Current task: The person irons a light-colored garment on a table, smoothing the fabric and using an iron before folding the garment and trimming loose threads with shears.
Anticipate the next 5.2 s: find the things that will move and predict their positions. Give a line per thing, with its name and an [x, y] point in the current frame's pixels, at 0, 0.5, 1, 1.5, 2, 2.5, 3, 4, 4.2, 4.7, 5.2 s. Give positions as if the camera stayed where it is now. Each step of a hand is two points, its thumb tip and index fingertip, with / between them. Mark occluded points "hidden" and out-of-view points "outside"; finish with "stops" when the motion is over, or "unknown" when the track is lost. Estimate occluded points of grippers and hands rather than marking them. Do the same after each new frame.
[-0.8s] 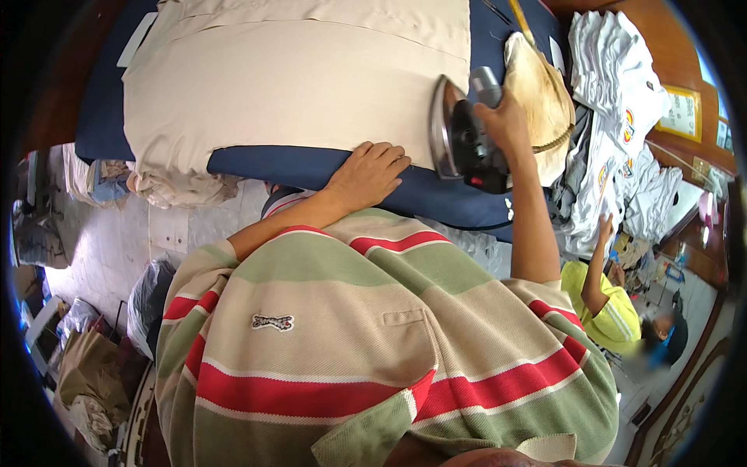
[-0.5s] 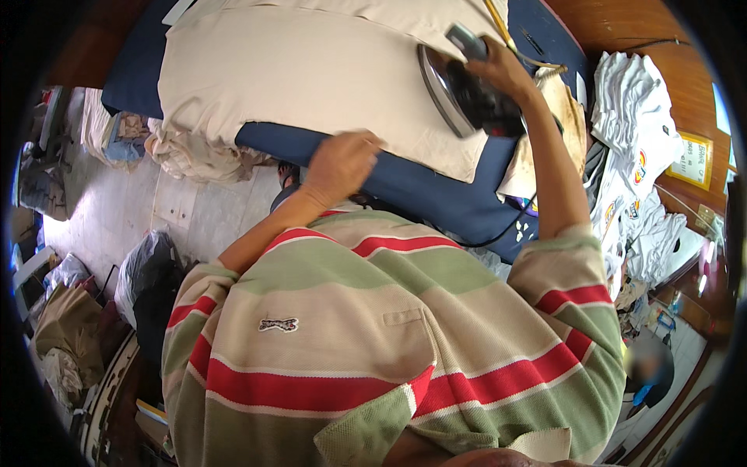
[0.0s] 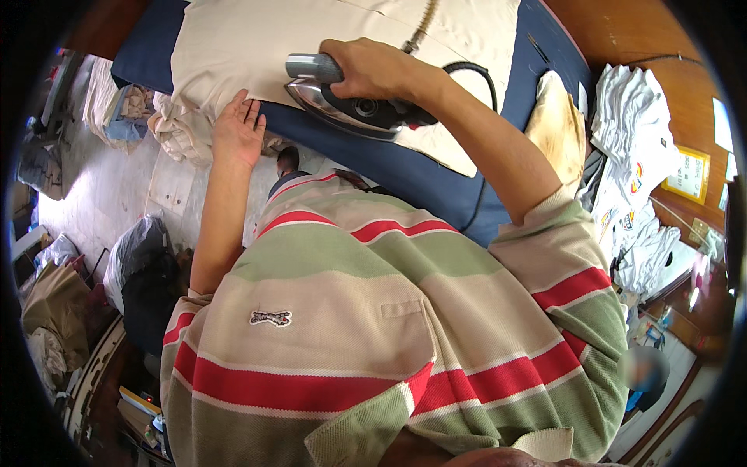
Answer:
black and silver steam iron: [353, 103] [434, 79] [528, 157] [563, 157] hidden hidden hidden hidden hidden hidden hidden
cream short-sleeved shirt: [344, 41] [344, 41] [333, 42] [315, 68] [288, 82] [330, 61] [327, 63] [317, 63] stops
small black thread shears: [539, 50] [539, 50] [539, 50] [539, 50] [539, 50] [539, 50] [540, 39] [272, 23] [271, 25] [259, 40] [256, 50]
left hand: [234, 97]/[245, 88] [271, 93]/[283, 80] [280, 144]/[285, 127] [236, 220]/[233, 210] [238, 212]/[237, 198] [223, 150]/[216, 134] [255, 71]/[252, 61] [258, 60]/[254, 63] [261, 63]/[256, 63] [249, 61]/[249, 67] [249, 60]/[251, 64]
right hand: [343, 90]/[337, 66] [427, 64]/[420, 40] [543, 136]/[550, 115] [577, 125]/[592, 120] outside [535, 58]/[540, 50] [542, 54]/[544, 53] [288, 44]/[277, 46] [288, 46]/[277, 47] [274, 51]/[290, 49] [265, 60]/[284, 54]

